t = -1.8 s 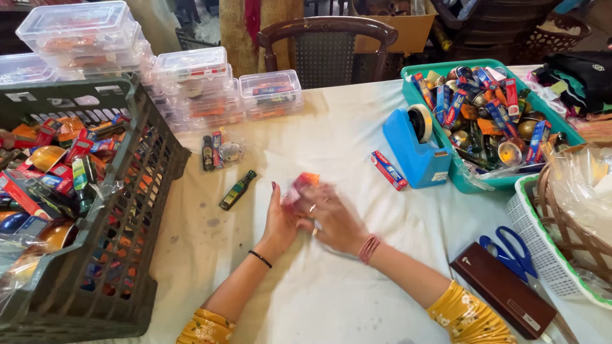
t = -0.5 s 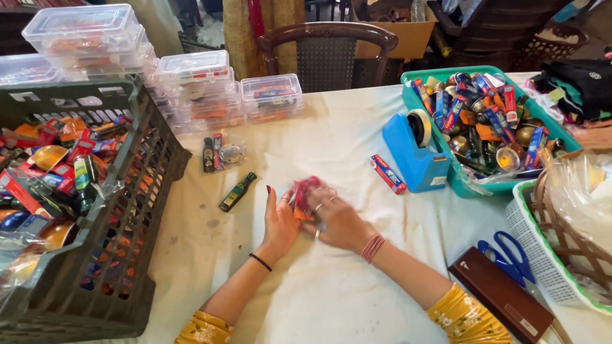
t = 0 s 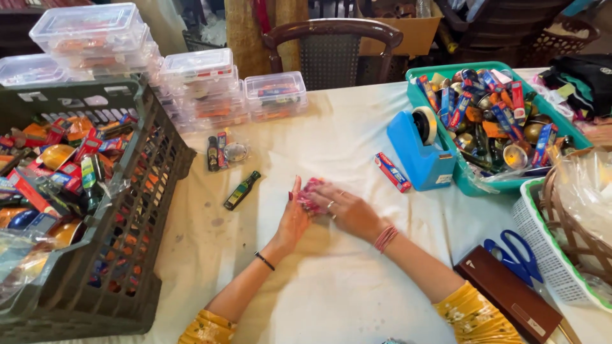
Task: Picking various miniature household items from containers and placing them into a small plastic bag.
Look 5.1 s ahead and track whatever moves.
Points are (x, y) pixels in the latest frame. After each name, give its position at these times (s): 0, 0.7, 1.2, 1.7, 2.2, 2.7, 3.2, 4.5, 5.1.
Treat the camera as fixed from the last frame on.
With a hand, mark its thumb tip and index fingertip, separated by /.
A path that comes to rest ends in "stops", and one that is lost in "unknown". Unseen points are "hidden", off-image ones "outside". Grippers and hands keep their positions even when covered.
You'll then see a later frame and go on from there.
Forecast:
red patterned cloth: (310, 195) (365, 155) (329, 190) (352, 181) (318, 197) (344, 204) (332, 204) (335, 212) (333, 224)
miniature dark green bottle: (242, 190) (284, 181) (329, 217) (350, 213) (296, 196) (336, 202) (330, 189) (336, 191) (341, 184)
left hand: (289, 194)/(299, 176) (282, 193)/(284, 185) (324, 215)/(333, 206) (345, 235)/(341, 218) (317, 207)/(316, 207) (336, 226)/(328, 222) (330, 223)/(321, 225) (333, 221)/(328, 222) (331, 215)/(312, 210)
right hand: (328, 210)/(310, 191) (371, 167)/(367, 146) (336, 196)/(327, 184) (360, 180)/(353, 179) (336, 201)/(322, 197) (349, 186)/(328, 196) (331, 202)/(328, 194) (335, 189)/(328, 190) (346, 187)/(330, 195)

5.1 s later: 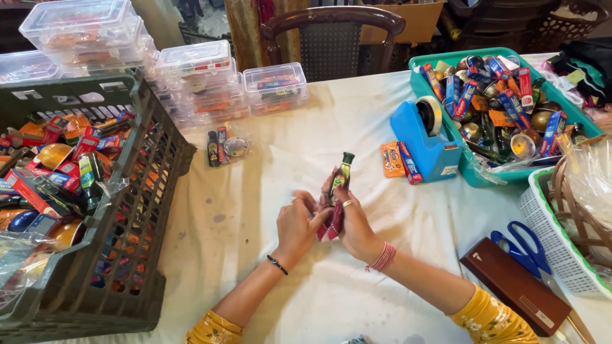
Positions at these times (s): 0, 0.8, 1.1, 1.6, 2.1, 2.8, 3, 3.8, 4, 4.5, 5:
red patterned cloth: (333, 220) (366, 186) (351, 199) (344, 201) (343, 202) (332, 208) (338, 197) (339, 225) (341, 211) (383, 170) (398, 147)
small orange packet: (392, 160) (392, 160) (392, 160) (392, 160) (392, 160) (392, 160) (392, 160) (392, 160) (392, 160) (388, 153) (385, 147)
miniature dark green bottle: (340, 179) (344, 197) (341, 197) (336, 203) (338, 198) (329, 197) (325, 224) (320, 204) (323, 202) (336, 196) (323, 199)
left hand: (332, 210)/(312, 206) (336, 214)/(330, 201) (326, 208)/(326, 206) (346, 232)/(331, 225) (340, 226)/(329, 226) (333, 226)/(323, 225) (336, 229)/(331, 228) (322, 213)/(321, 186) (324, 211)/(321, 192) (328, 209)/(319, 204) (311, 201)/(298, 192)
right hand: (345, 181)/(329, 190) (354, 176)/(353, 186) (363, 166)/(351, 176) (355, 172)/(340, 183) (347, 176)/(339, 182) (345, 175)/(333, 182) (348, 165)/(337, 173) (332, 191)/(325, 210) (341, 176)/(330, 192) (379, 149)/(384, 149) (383, 170)/(386, 153)

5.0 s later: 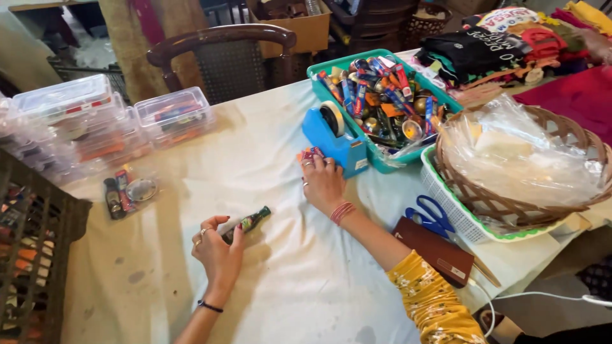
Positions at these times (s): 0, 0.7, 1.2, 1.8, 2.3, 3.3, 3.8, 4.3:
red patterned cloth: (312, 155) (292, 233) (300, 230) stops
small orange packet: (300, 157) (255, 192) stops
miniature dark green bottle: (248, 224) (232, 225) (238, 226) stops
small clear plastic bag: hidden hidden hidden hidden (519, 116) (521, 99) (498, 99) (459, 98)
left hand: (239, 227)/(223, 221) (240, 224)/(220, 210) (271, 241)/(254, 214) (266, 240)/(250, 214) (269, 240)/(252, 214) (271, 237)/(252, 212) (269, 236)/(251, 211) (281, 235)/(259, 204)
right hand: (305, 178)/(305, 162) (274, 204)/(273, 199) (491, 64)/(491, 60) (526, 116)/(526, 122) (528, 105)/(528, 103) (558, 87)/(566, 83) unknown

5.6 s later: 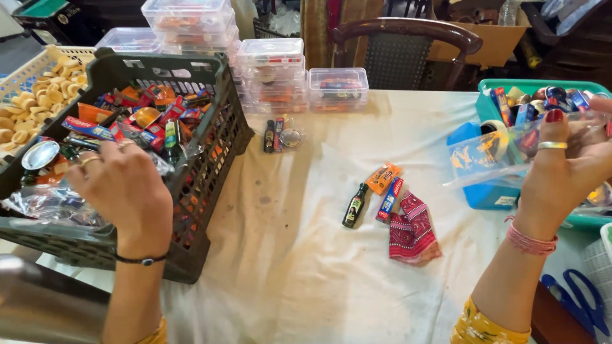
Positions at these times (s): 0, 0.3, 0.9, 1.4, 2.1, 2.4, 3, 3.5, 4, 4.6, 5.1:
small clear plastic bag: (502, 153) (494, 155) (453, 162) (450, 169) (453, 168) (451, 168) (449, 169) (444, 158) (386, 172) (399, 108) (355, 154)
crumpled clear bag of miniatures: (55, 205) (55, 205) (83, 197) (99, 187) (77, 193) (75, 191) (74, 190) (133, 185) stops
left hand: (134, 158)/(133, 162) (160, 172)/(152, 172) (187, 173)/(151, 176) (197, 158)/(152, 165) (180, 157)/(152, 184) (190, 160)/(178, 176) (190, 141)/(156, 156) (330, 179)/(295, 141) (354, 154)/(350, 156) (354, 136)/(343, 125) (330, 147)/(338, 133)
right hand: (547, 129)/(581, 112) (535, 126)/(576, 117) (475, 131)/(513, 107) (465, 136)/(499, 108) (475, 132)/(511, 110) (476, 129)/(512, 109) (479, 131)/(510, 110) (474, 141)/(478, 114) (414, 158)/(414, 146) (424, 133)/(432, 133) (400, 149)/(399, 151)

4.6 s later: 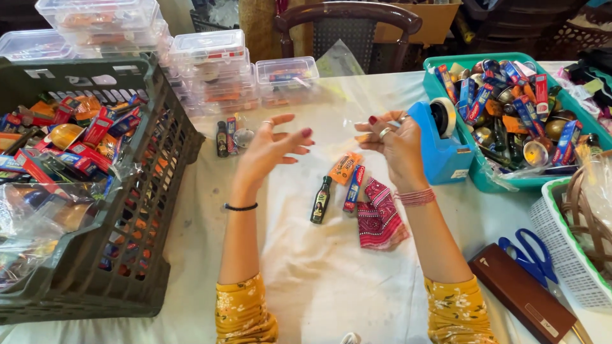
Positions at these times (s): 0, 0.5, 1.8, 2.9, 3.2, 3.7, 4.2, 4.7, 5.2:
miniature dark green bottle: (320, 200) (320, 200) (381, 122) (356, 138) (349, 145) (306, 185) (306, 182) (305, 171) (308, 154)
small clear plastic bag: (346, 96) (308, 149) (311, 157) (326, 172) (331, 179) (324, 185) (327, 174) (324, 154) (323, 145)
left hand: (305, 131)/(292, 120) (281, 145)/(288, 129) (304, 146)/(309, 146) (325, 158)/(330, 153) (337, 165)/(345, 158) (333, 156)/(337, 146) (333, 152)/(329, 131) (321, 131)/(318, 113) (328, 144)/(334, 136)
right hand: (373, 119)/(382, 118) (353, 138)/(352, 140) (417, 111)/(423, 91) (376, 130)/(375, 113) (371, 126)/(376, 106) (329, 145)/(330, 150) (345, 142)/(349, 129) (337, 174)/(319, 162) (339, 164)/(324, 150)

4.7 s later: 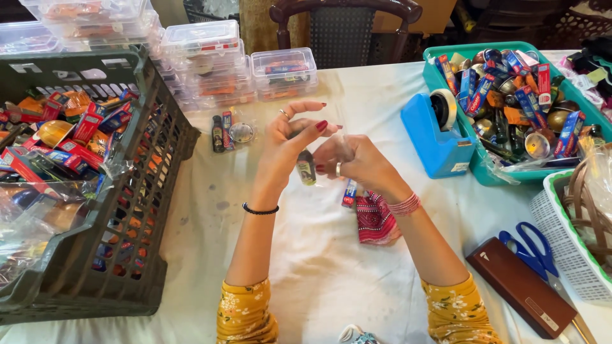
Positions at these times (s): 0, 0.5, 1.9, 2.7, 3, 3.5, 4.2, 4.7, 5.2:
miniature dark green bottle: (306, 166) (310, 148) (269, 147) (274, 151) (277, 148) (296, 154) (301, 160) (303, 167) (314, 173)
miniature blue and red toothpaste box: (349, 193) (349, 193) (355, 183) (369, 180) (445, 77) (392, 103) (383, 115) (356, 142) (339, 153)
small clear plastic bag: (325, 148) (324, 139) (285, 141) (291, 145) (293, 145) (317, 160) (327, 165) (325, 170) (329, 168)
left hand: (322, 125)/(319, 105) (329, 138)/(335, 129) (285, 123)/(291, 123) (295, 130)/(299, 129) (298, 131)/(302, 130) (321, 155)/(322, 152) (326, 158)/(330, 156) (326, 157)/(336, 154) (340, 165)/(341, 168)
right hand: (339, 168)/(320, 157) (340, 158)/(325, 144) (354, 158)/(363, 145) (371, 150)/(376, 149) (448, 95)/(451, 92) (380, 130)/(418, 58) (377, 131)/(402, 73) (360, 126)/(371, 95) (351, 128)/(364, 119)

